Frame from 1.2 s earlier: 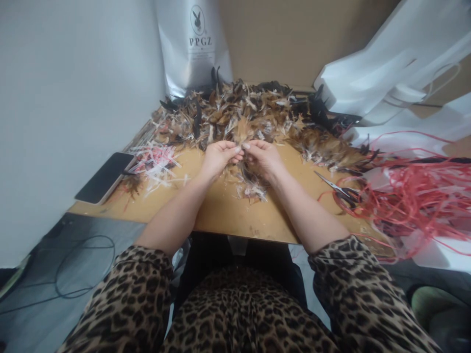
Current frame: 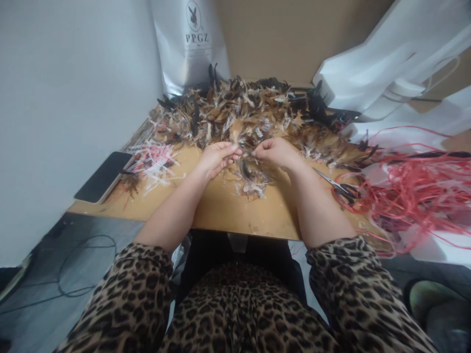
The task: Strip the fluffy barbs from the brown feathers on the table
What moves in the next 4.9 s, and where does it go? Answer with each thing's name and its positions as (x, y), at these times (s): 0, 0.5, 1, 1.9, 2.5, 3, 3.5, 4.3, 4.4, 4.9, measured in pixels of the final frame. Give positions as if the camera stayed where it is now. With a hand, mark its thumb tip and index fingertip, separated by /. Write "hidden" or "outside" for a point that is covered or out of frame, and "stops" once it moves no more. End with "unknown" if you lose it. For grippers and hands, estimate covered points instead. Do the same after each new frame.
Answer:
bunch of brown feathers: (236, 133) (241, 133) (242, 133) (239, 131) (234, 130) (233, 130) (233, 133) (250, 141) (250, 140) (237, 135)
long dark feather: (245, 170) (245, 170) (245, 170) (245, 170) (245, 170) (246, 171) (247, 144) (249, 137) (249, 136) (251, 132)
left hand: (239, 146)/(236, 148) (242, 152)/(240, 152) (241, 152)/(241, 152) (242, 148)/(241, 150) (239, 144)/(235, 148) (237, 143)/(234, 147) (237, 148)/(235, 147) (249, 157)/(244, 159) (249, 158)/(245, 159) (242, 148)/(239, 151)
right hand: (250, 154)/(257, 157) (243, 142)/(245, 148) (243, 138)/(246, 146) (241, 142)/(246, 147) (245, 163)/(252, 165) (255, 181)/(256, 181) (252, 141)/(254, 145) (243, 155)/(247, 153) (244, 154)/(247, 150) (248, 136)/(252, 143)

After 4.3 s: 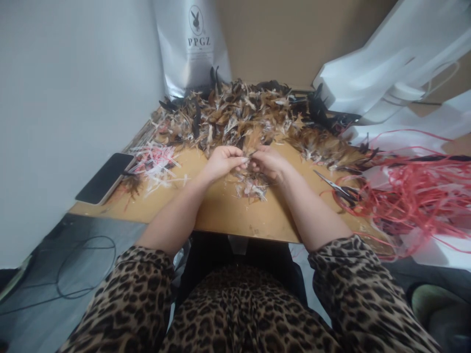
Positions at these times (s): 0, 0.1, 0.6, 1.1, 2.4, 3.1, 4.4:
bunch of brown feathers: (252, 143) (252, 142) (239, 137) (242, 136) (244, 135) (234, 136) (248, 135)
long dark feather: (251, 140) (251, 139) (253, 135) (254, 133) (254, 128) (241, 128) (257, 131)
left hand: (250, 160)/(245, 161) (251, 161)/(246, 162) (243, 151)/(241, 153) (245, 152)/(242, 154) (247, 155)/(243, 159) (243, 148)/(239, 154) (248, 156)/(244, 161)
right hand: (245, 157)/(249, 155) (245, 157)/(248, 153) (249, 138)/(253, 146) (246, 139)/(250, 145) (241, 147)/(246, 153) (238, 152)/(242, 152) (241, 149)/(247, 155)

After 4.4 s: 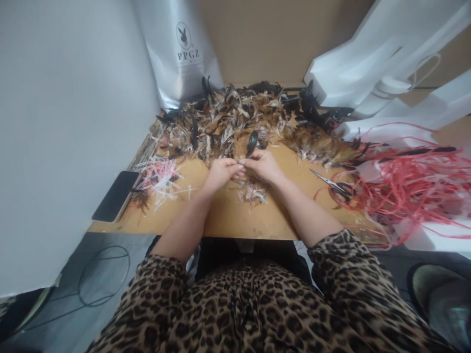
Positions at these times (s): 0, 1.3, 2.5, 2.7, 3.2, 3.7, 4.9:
bunch of brown feathers: (244, 147) (228, 143) (215, 138) (212, 137) (209, 137) (227, 144) (234, 146)
long dark feather: (252, 143) (235, 136) (218, 130) (214, 128) (212, 128) (233, 138) (241, 139)
left hand: (246, 166)/(243, 170) (235, 156)/(233, 161) (222, 150)/(221, 153) (220, 148)/(218, 151) (218, 146)/(217, 150) (234, 158)/(232, 160) (238, 159)/(235, 164)
right hand: (239, 161)/(245, 165) (243, 156)/(247, 157) (247, 171)/(243, 170) (243, 173)/(240, 176) (233, 164)/(233, 167) (236, 154)/(240, 157) (236, 154)/(240, 158)

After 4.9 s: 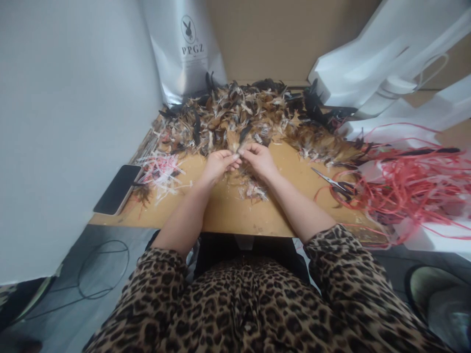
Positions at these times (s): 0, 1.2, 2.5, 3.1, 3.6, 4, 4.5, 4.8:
bunch of brown feathers: (236, 141) (225, 137) (232, 141) (233, 142) (237, 144) (232, 139) (234, 142) (239, 142)
long dark feather: (244, 134) (228, 130) (239, 135) (238, 136) (241, 136) (236, 131) (240, 133) (245, 134)
left hand: (240, 155)/(237, 160) (231, 148)/(228, 152) (237, 155)/(235, 157) (237, 156)/(235, 157) (239, 159)/(239, 158) (237, 152)/(233, 155) (239, 154)/(236, 158) (242, 157)/(239, 160)
right hand: (239, 150)/(243, 154) (253, 143)/(258, 144) (248, 153)/(250, 151) (238, 157)/(242, 158) (240, 154)/(243, 154) stops

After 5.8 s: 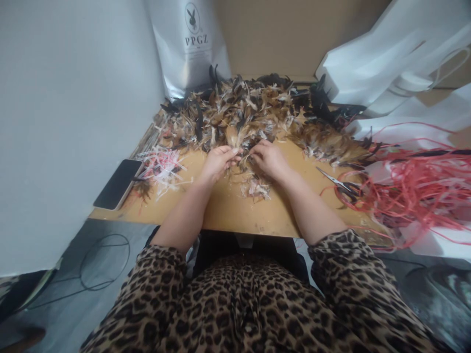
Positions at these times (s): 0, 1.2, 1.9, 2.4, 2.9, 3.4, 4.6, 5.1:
bunch of brown feathers: (235, 136) (241, 141) (236, 135) (237, 137) (242, 140) (240, 139) (246, 138) (230, 135)
long dark feather: (241, 125) (246, 132) (240, 123) (242, 128) (247, 129) (248, 128) (253, 132) (229, 125)
left hand: (240, 149)/(236, 154) (243, 156)/(242, 156) (239, 149)/(237, 151) (241, 152)/(239, 154) (245, 156)/(243, 158) (242, 154)/(238, 156) (247, 158)/(246, 160) (239, 148)/(238, 150)
right hand: (252, 155)/(249, 156) (253, 147)/(254, 149) (247, 147)/(250, 150) (248, 147)/(251, 149) (245, 149)/(249, 151) (250, 144)/(253, 144) (244, 152)/(248, 156) (274, 132)/(274, 134)

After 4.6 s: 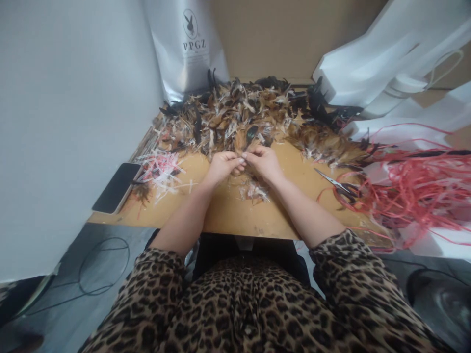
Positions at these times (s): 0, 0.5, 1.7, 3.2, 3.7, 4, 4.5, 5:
bunch of brown feathers: (244, 141) (228, 138) (231, 140) stops
long dark feather: (251, 135) (227, 128) (233, 132) (242, 134) (236, 131) (234, 131) (241, 128) (239, 129)
left hand: (245, 160)/(244, 163) (237, 150)/(236, 153) (238, 154)/(238, 155) (243, 157)/(243, 159) (239, 153)/(237, 156) stops
right hand: (242, 154)/(246, 159) (272, 135)/(272, 137) (244, 148)/(248, 150) (242, 154)/(245, 154) (242, 159)/(241, 151) (246, 153)/(246, 152) (251, 154)/(247, 156) (250, 153)/(248, 149)

